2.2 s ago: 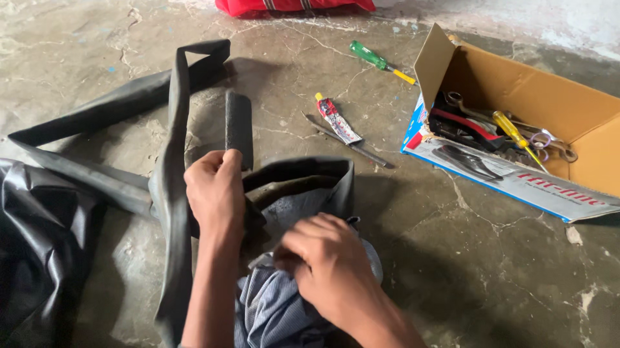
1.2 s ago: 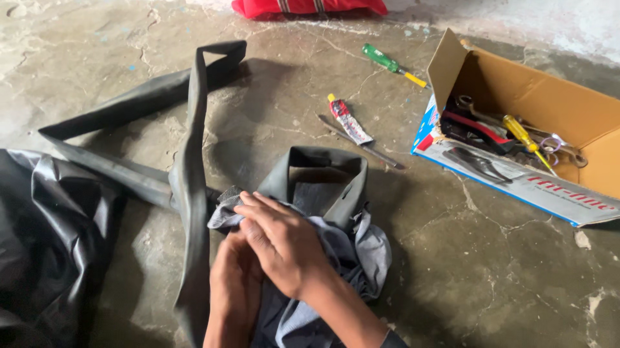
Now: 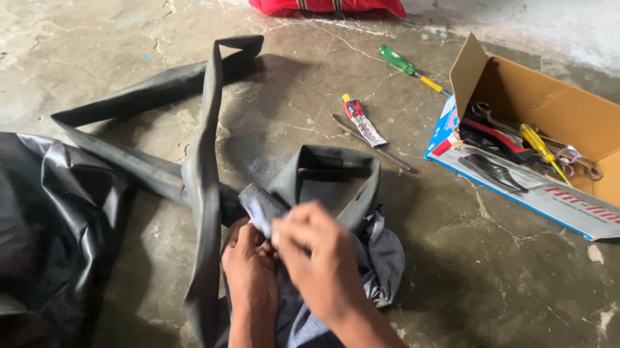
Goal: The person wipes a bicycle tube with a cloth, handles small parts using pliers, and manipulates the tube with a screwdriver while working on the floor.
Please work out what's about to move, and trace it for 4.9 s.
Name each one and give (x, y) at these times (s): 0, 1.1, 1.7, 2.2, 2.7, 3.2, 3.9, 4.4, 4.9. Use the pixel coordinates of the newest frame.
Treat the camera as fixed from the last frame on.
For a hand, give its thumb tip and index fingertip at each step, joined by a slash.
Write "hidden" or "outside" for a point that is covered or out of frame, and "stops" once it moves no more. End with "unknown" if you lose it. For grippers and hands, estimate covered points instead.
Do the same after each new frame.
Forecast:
folded dark grey sandpaper: (263, 207) (265, 208) (241, 214) (274, 227) (253, 252) (255, 241) (255, 237) (255, 225) (264, 229)
blue-grey striped cloth: (349, 271) (357, 273) (344, 279) (322, 290) (352, 280) (351, 276) (318, 284) (318, 293) (351, 276)
left hand: (253, 219)/(257, 222) (254, 225)/(258, 221) (252, 228)/(257, 225) (249, 224)/(256, 220) (233, 222)/(262, 224) (228, 231)/(266, 222) (226, 227)/(264, 221) (229, 227)/(268, 220) (234, 229)/(271, 225)
right hand: (273, 242)/(271, 236) (292, 254)/(278, 231) (267, 228)/(259, 193) (312, 246)/(292, 215) (270, 256)/(257, 247) (281, 231)/(266, 216) (317, 225)/(292, 210) (286, 275)/(277, 255) (295, 279)/(285, 267)

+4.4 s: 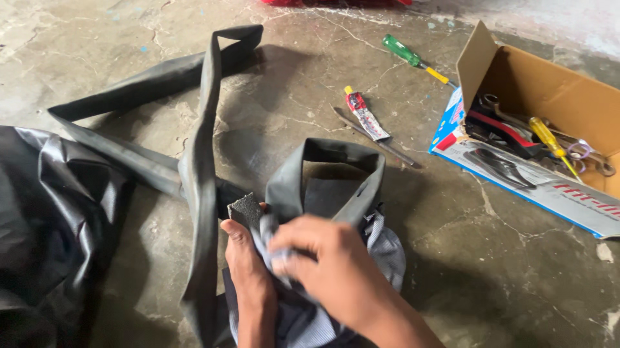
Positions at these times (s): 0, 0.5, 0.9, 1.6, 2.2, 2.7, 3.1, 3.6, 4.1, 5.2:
folded dark grey sandpaper: (252, 220) (261, 225) hidden hidden (271, 231) (267, 251) (267, 240) (267, 227) hidden (288, 216)
blue-grey striped cloth: (315, 290) (349, 273) (345, 273) (322, 282) (350, 278) (349, 281) (340, 283) (339, 270) (350, 274) (329, 297)
left hand: (225, 222)/(266, 215) (230, 224)/(268, 220) (227, 225)/(263, 219) (254, 212)/(271, 203) (234, 214)/(273, 193) (242, 215)/(278, 196) (247, 219)/(275, 202) (238, 216)/(272, 198) (235, 225)/(270, 201) (272, 208)/(272, 212)
right hand: (282, 272)/(272, 252) (292, 276)/(282, 264) (256, 222)/(255, 206) (280, 225)/(273, 207) (292, 284)/(283, 275) (280, 257)/(265, 231) (281, 218)/(263, 205) (278, 296)/(275, 270) (256, 255)/(244, 246) (296, 241)/(306, 223)

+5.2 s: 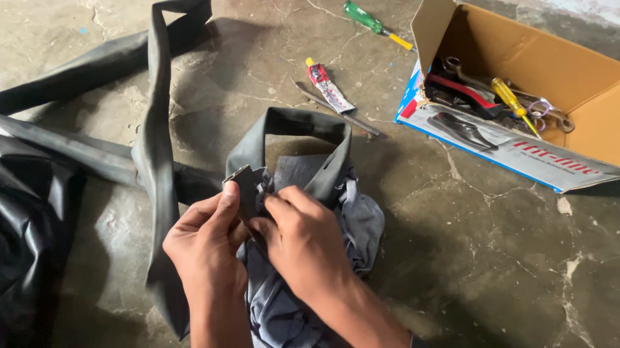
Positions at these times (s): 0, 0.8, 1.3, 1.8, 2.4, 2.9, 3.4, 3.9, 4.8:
folded dark grey sandpaper: (248, 197) (254, 223) (252, 233) (219, 203) (210, 225) (213, 223) (229, 227) (219, 234) (165, 247)
blue-grey striped cloth: (295, 276) (302, 282) (297, 269) (314, 261) (289, 264) (293, 266) (304, 262) (300, 262) (293, 276)
left hand: (229, 190)/(230, 194) (212, 200)/(230, 194) (223, 205)/(225, 201) (225, 206)/(214, 197) (172, 202)/(198, 198) (179, 205)/(204, 202) (201, 203)/(226, 200) (162, 210)/(187, 205) (115, 213)/(130, 206)
right hand: (255, 222)/(265, 202) (279, 204)/(269, 197) (290, 190)/(276, 182) (251, 218)/(248, 200) (268, 264)/(242, 252) (264, 245)/(236, 226) (246, 222)/(224, 207) (311, 162)/(308, 151) (283, 240)/(273, 236)

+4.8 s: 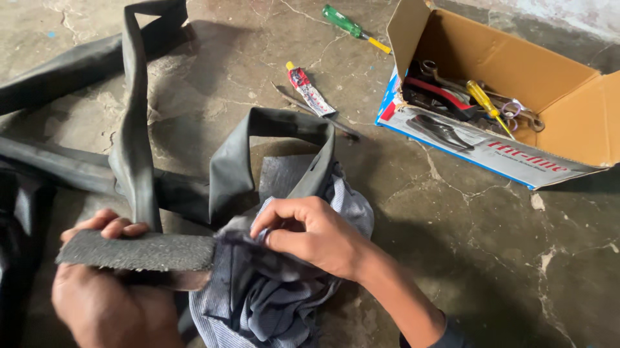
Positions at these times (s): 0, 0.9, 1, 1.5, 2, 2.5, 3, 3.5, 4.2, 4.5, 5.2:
folded dark grey sandpaper: (138, 256) (359, 149) (379, 140) (460, 80) (504, 100) (500, 119) stops
blue-grey striped cloth: (276, 280) (309, 246) stops
thin metal tire lever: (317, 114) (317, 114) (317, 114) (317, 114) (317, 114) (317, 114) (317, 114) (346, 103) (279, 99) (247, 102) (265, 151)
left hand: (80, 222)/(97, 214) (322, 139)/(319, 116) (346, 128)/(344, 104) (436, 66)/(435, 46) (468, 90)/(468, 90) (473, 85)/(452, 79) (391, 113)/(390, 103) (327, 161)/(316, 146) (252, 147)/(277, 137) (223, 151)/(269, 134) (254, 145)/(268, 134)
right hand: (265, 244)/(254, 240) (400, 151)/(399, 132) (425, 143)/(424, 123) (518, 89)/(514, 65) (571, 102)/(555, 89) (579, 110)/(564, 96) (446, 123)/(435, 99) (339, 98)/(339, 88) (268, 101)/(260, 81) (236, 93)/(243, 79) (280, 259)/(290, 236)

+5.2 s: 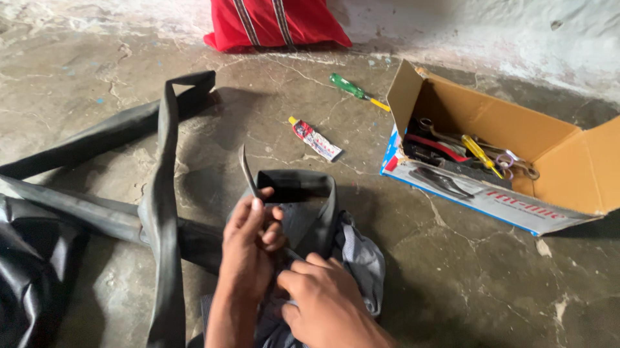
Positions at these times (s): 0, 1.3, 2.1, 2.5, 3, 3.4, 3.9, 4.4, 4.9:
blue-grey striped cloth: (310, 300) (298, 278) (296, 278) (301, 279) (296, 283) (291, 280) (305, 293) (300, 295) (298, 292)
thin metal tire lever: (263, 208) (267, 213) hidden hidden hidden hidden (233, 221) (220, 218) (207, 215)
left hand: (254, 202)/(267, 191) (255, 230)/(266, 241) (254, 235)/(262, 237) (247, 232)/(263, 240) (239, 231)/(256, 242) (236, 232)/(250, 245) (237, 221)/(250, 222) (228, 211)/(226, 208) (219, 215)/(227, 215)
right hand: (276, 311)/(286, 288) (270, 210)/(266, 209) (256, 192)/(258, 168) (256, 183)/(272, 168) (245, 212)/(249, 203) (240, 169)/(242, 192) (254, 232)/(253, 216) (243, 242)/(253, 229) (240, 231)/(242, 246)

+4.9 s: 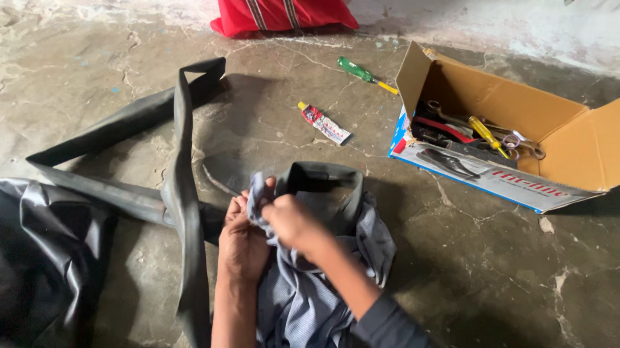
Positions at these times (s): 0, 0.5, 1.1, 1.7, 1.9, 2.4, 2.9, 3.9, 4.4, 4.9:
thin metal tire lever: (232, 193) (229, 193) (253, 201) (264, 193) (262, 201) (271, 195) hidden hidden hidden (235, 186)
left hand: (243, 194)/(249, 194) (260, 201)/(261, 185) (227, 191)/(236, 179) (246, 185)/(250, 178) (240, 183)/(240, 170) (227, 188)/(238, 176) (244, 191)/(248, 197) (222, 181)/(233, 185) (220, 183)/(233, 186) (235, 186)/(257, 189)
right hand: (261, 210)/(264, 225) (265, 210)/(273, 211) (281, 232)/(281, 243) (285, 209)/(292, 206) (283, 214)/(293, 223) (283, 211)/(284, 210) (272, 210)/(270, 195) (268, 225)/(261, 229) (260, 205)/(273, 214) (266, 203)/(281, 222)

